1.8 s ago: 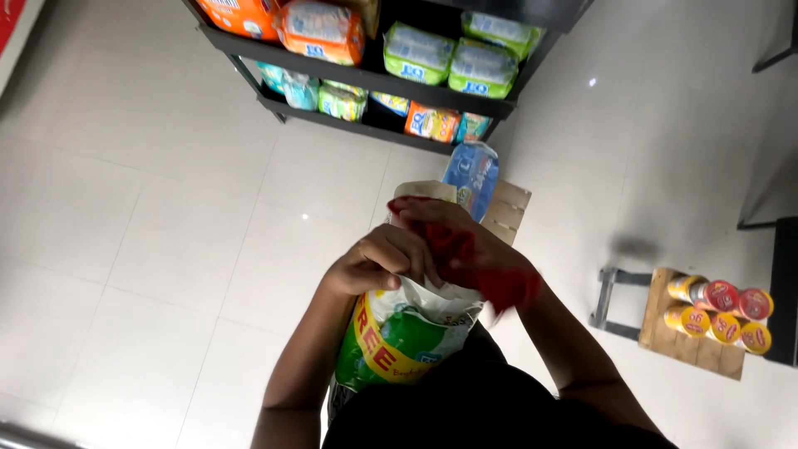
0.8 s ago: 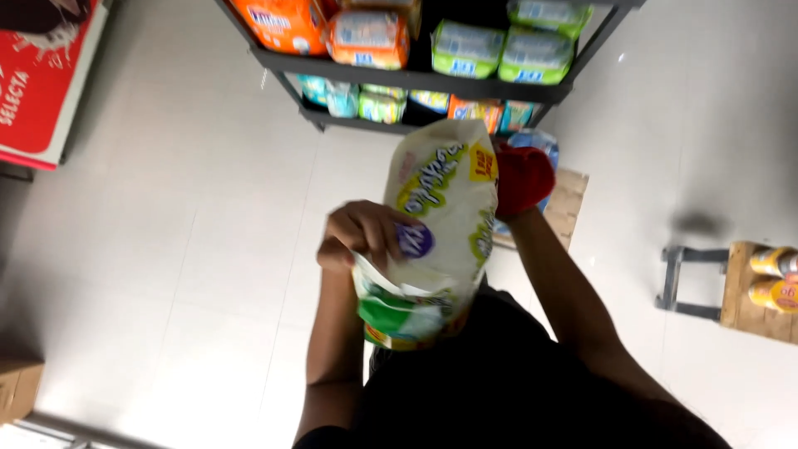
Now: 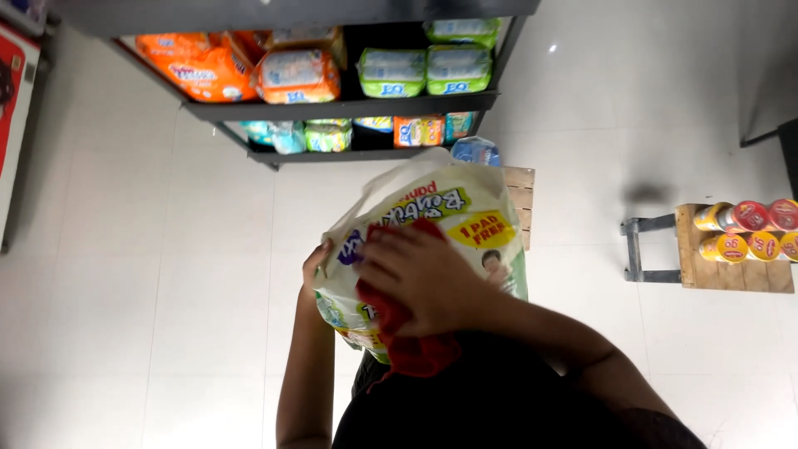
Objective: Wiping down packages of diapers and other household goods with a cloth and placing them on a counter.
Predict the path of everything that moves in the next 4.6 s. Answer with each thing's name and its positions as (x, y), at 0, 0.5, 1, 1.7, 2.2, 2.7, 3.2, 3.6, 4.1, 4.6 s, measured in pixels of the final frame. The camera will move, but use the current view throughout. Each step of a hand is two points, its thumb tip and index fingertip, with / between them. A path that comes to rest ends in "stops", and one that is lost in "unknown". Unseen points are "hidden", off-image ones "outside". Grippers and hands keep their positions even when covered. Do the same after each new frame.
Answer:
red cloth: (405, 306) (626, 247) (652, 267) (591, 287) (480, 133) (287, 75) outside outside outside outside
white and green Beybiko diaper pack: (421, 249) (488, 252) (505, 247) (505, 223) (310, 146) outside outside outside outside outside
left hand: (324, 241)/(361, 235) (407, 214)/(432, 216) (422, 187)/(446, 196) (429, 231)/(422, 228) (298, 136)/(290, 132) (132, 37)/(97, 22) outside outside outside outside
right hand: (394, 329)/(359, 263) (597, 229)/(601, 197) (647, 229)/(628, 222) (600, 233)/(598, 216) (491, 97)/(483, 88) (297, 48)/(306, 8) outside outside outside outside

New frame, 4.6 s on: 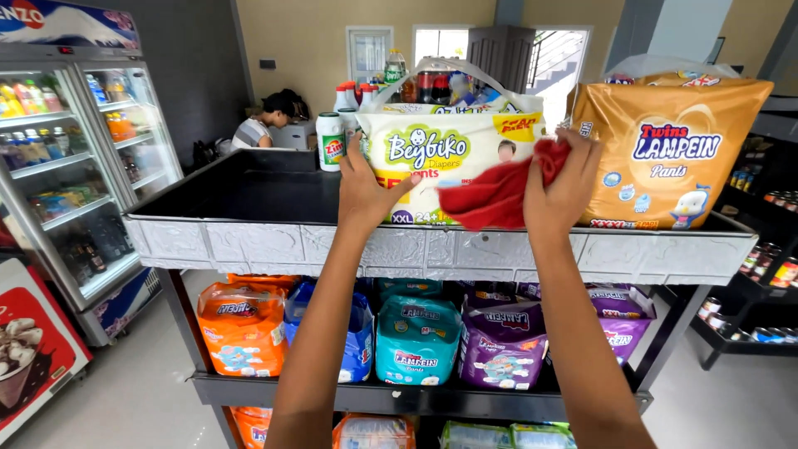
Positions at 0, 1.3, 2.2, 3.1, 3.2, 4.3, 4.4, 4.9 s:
red cloth: (501, 191) outside outside outside outside outside outside outside
left hand: (415, 175)/(350, 134) outside outside outside outside outside outside outside
right hand: (535, 162)/(556, 137) outside outside outside outside outside outside outside

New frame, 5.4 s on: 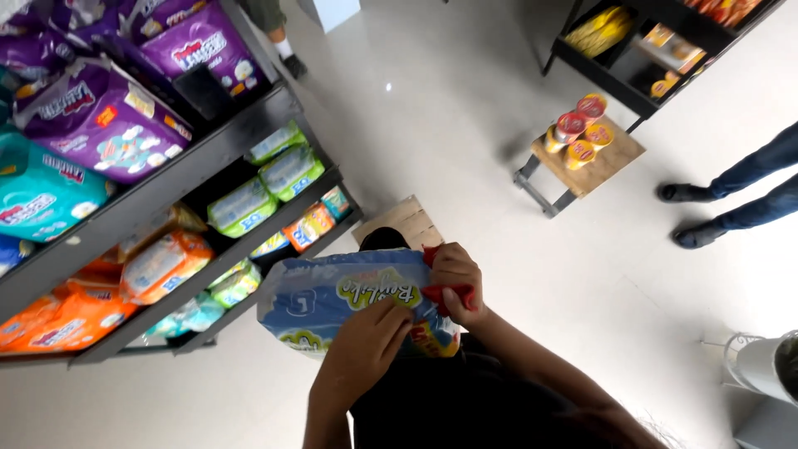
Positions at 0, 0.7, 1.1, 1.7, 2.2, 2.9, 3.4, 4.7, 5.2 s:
red cloth: (444, 282) (407, 235) (417, 222) (419, 210) (470, 190) (501, 185) (474, 207) (430, 197) (456, 199)
blue Beybiko diaper pack: (355, 302) (366, 289) (374, 259) (395, 245) (412, 244) (403, 257) (401, 246) (386, 231) (397, 229)
left hand: (408, 327)/(404, 318) (325, 276)/(320, 273) (329, 256)/(320, 255) (345, 269)/(336, 263) (363, 280)/(358, 274) (340, 290)/(335, 292) (367, 243)/(358, 241) (332, 208)/(316, 198) (329, 210)/(311, 202)
right hand: (440, 290)/(431, 286) (396, 243)/(393, 227) (396, 242)/(401, 215) (387, 232)/(400, 216) (456, 200)/(460, 188) (488, 196)/(496, 181) (466, 204)/(471, 196) (407, 222)/(415, 184) (449, 200)/(455, 177)

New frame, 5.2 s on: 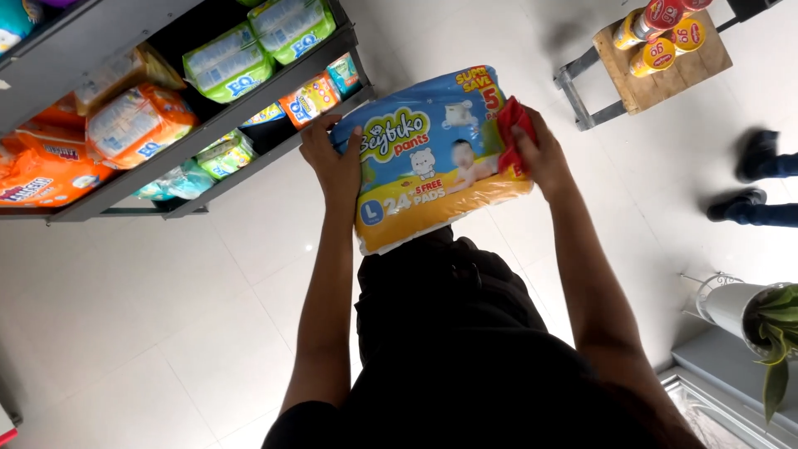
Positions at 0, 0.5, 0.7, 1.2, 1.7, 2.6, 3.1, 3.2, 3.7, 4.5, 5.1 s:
red cloth: (514, 137) (578, 83) (512, 92) (420, 160) (480, 107) outside (118, 38) (76, 57) (65, 82) outside hidden
blue Beybiko diaper pack: (430, 160) (452, 109) (442, 122) (403, 176) (389, 155) (186, 108) outside outside outside outside hidden
left hand: (359, 132)/(337, 119) (338, 114)/(332, 99) (370, 125)/(368, 108) (328, 158)/(334, 162) (317, 177)/(296, 164) (159, 255)/outside (5, 349)/outside outside outside outside unknown
right hand: (506, 137)/(518, 108) (575, 77)/(554, 49) (517, 98)/(499, 50) (432, 185)/(411, 121) (478, 95)/(465, 84) outside (84, 52)/(67, 4) (58, 66)/(35, 18) (42, 104)/(18, 52) outside unknown

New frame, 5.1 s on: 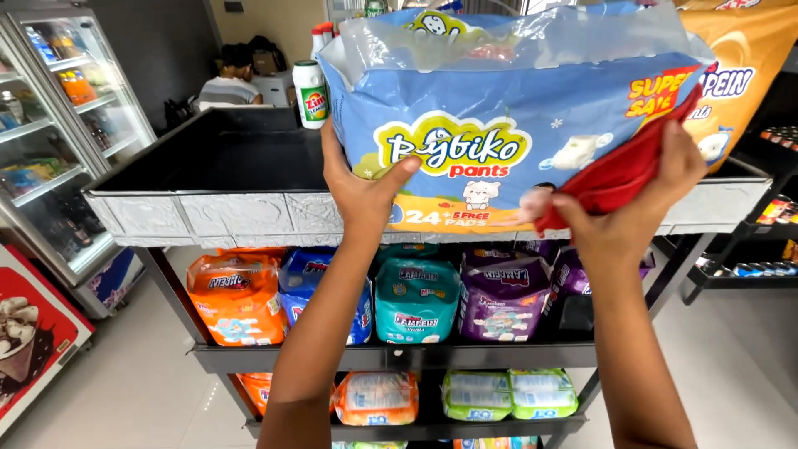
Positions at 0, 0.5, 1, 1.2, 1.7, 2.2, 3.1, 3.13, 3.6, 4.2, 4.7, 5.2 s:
red cloth: (617, 172) (571, 141) (538, 145) (545, 147) (522, 174) (509, 185) (326, 186) stops
white and green Beybiko diaper pack: hidden hidden hidden hidden hidden hidden (396, 83) (396, 83) (396, 83) (451, 126) (459, 122) (426, 99)
blue Beybiko diaper pack: (511, 131) (483, 106) (466, 102) (473, 104) (459, 130) (479, 135) (484, 160) stops
left hand: (415, 158)/(347, 108) (404, 109)/(349, 80) (395, 92)/(349, 86) (407, 103)/(360, 93) (407, 129)/(362, 122) (399, 168)/(363, 131) (348, 192)/(335, 190) (352, 185)/(337, 183) (449, 141)/(438, 136) (495, 143)/(473, 138) (488, 152)/(478, 135) (477, 133)/(471, 104)
right hand: (553, 189)/(678, 132) (514, 192)/(594, 95) (504, 192)/(510, 134) (495, 199)/(508, 136) (499, 204)/(498, 160) (491, 204)/(502, 173) (375, 150)/(374, 132) (386, 127)/(388, 111) (465, 102)/(467, 94) (495, 125)/(498, 110) (498, 98)/(493, 75) (511, 120)/(518, 113)

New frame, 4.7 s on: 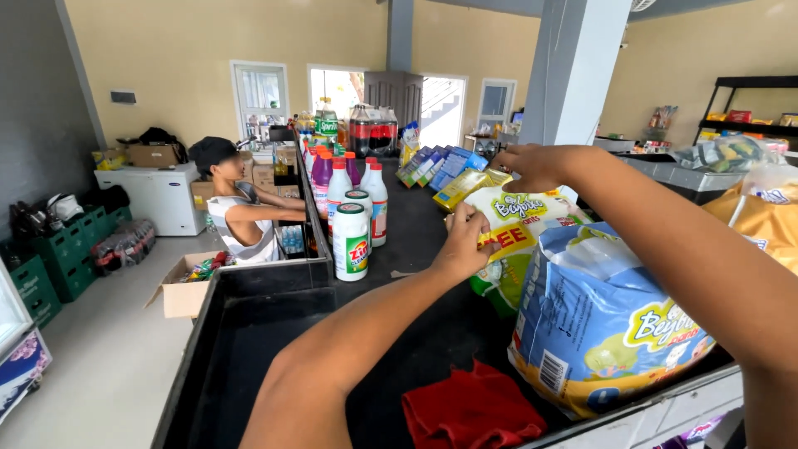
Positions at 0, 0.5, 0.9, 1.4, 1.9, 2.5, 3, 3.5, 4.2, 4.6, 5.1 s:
red cloth: (471, 409) (471, 409) (471, 409) (471, 409) (474, 424) outside outside outside outside outside outside
white and green Beybiko diaper pack: (521, 237) (533, 229) (554, 215) (577, 220) (577, 220) hidden hidden hidden hidden hidden hidden
left hand: (497, 248)/(486, 230) (518, 241)/(511, 209) (526, 209)/(503, 192) (508, 232)/(484, 209) (443, 374)/(438, 360) outside outside outside outside outside outside
right hand: (504, 192)/(491, 167) (554, 226)/(551, 216) (627, 257)/(625, 223) (565, 349)/(577, 312) (451, 330)/(451, 334) outside outside outside outside outside outside

